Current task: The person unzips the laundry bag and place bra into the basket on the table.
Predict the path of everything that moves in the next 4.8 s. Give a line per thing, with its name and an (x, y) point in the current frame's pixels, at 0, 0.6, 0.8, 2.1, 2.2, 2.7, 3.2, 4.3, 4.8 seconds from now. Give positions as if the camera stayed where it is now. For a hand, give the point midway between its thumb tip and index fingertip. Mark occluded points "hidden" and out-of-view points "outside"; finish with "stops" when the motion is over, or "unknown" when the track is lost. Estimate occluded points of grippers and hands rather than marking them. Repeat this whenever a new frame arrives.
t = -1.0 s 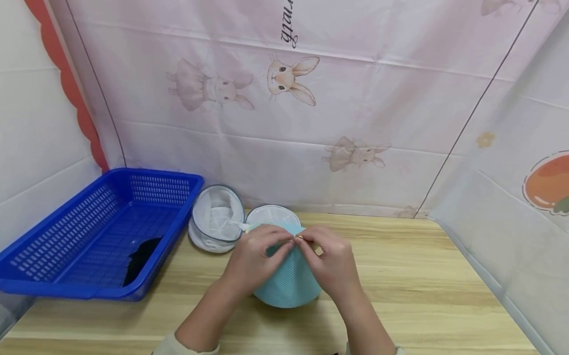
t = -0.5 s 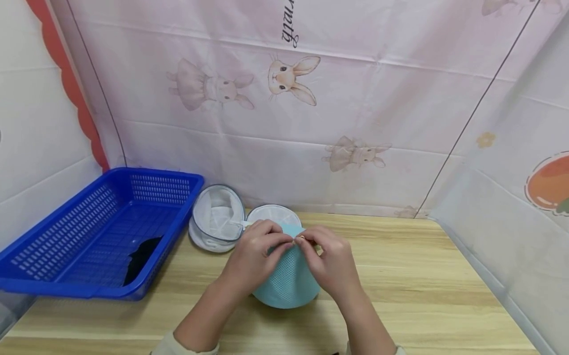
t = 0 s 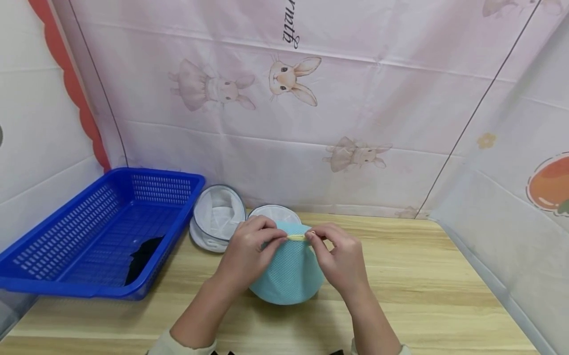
left hand: (283, 239) (293, 245) (291, 243) (290, 242) (289, 241) (284, 238) (293, 243) stops

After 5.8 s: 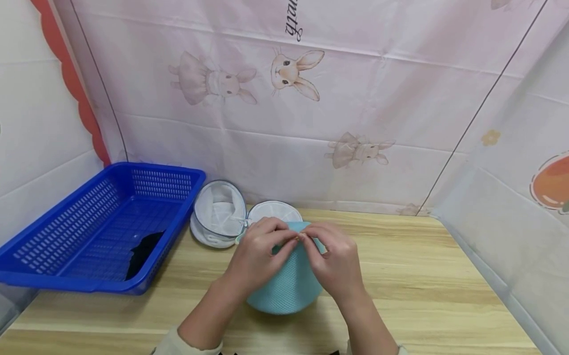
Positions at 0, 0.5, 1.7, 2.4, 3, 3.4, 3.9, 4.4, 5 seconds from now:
right hand: (297, 234) (302, 231) (297, 234) (308, 229) (298, 234) (306, 230) (304, 231) (296, 235) (306, 229)

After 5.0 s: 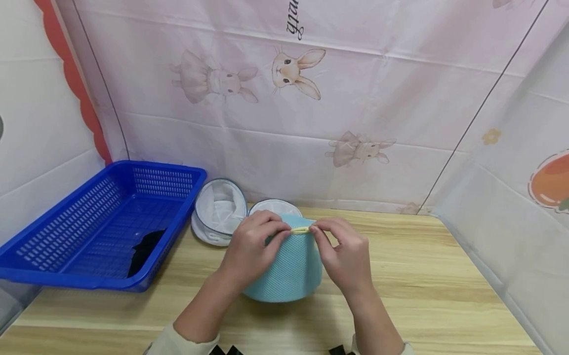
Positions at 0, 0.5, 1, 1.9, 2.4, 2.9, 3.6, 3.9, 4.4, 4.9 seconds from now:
light blue mesh laundry bag: (285, 263) (287, 267) (287, 266) (285, 270) (285, 269) (291, 268) (289, 274) stops
yellow and black bra: hidden hidden hidden hidden hidden hidden (294, 256) (294, 256) (293, 277) (292, 278)
left hand: (287, 232) (293, 236) (292, 236) (293, 238) (292, 245) (275, 257) (287, 244) (285, 255) (283, 280) (287, 291)
right hand: (307, 228) (299, 232) (301, 231) (298, 234) (305, 233) (317, 232) (311, 244) (332, 234) (319, 263) (323, 271)

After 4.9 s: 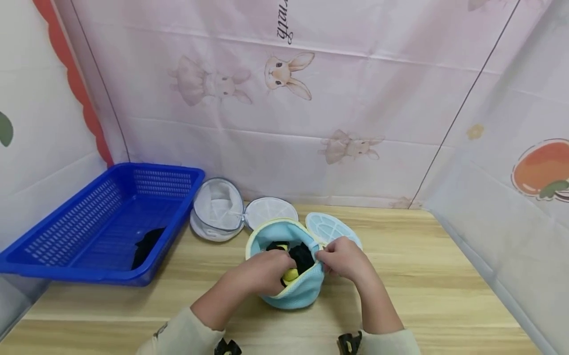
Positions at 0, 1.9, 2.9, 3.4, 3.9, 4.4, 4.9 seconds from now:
yellow and black bra: (287, 268) hidden hidden (119, 255) stops
black rolled-up garment: (302, 257) (302, 257) (302, 257) (302, 257) (306, 255) (301, 249) (248, 219)

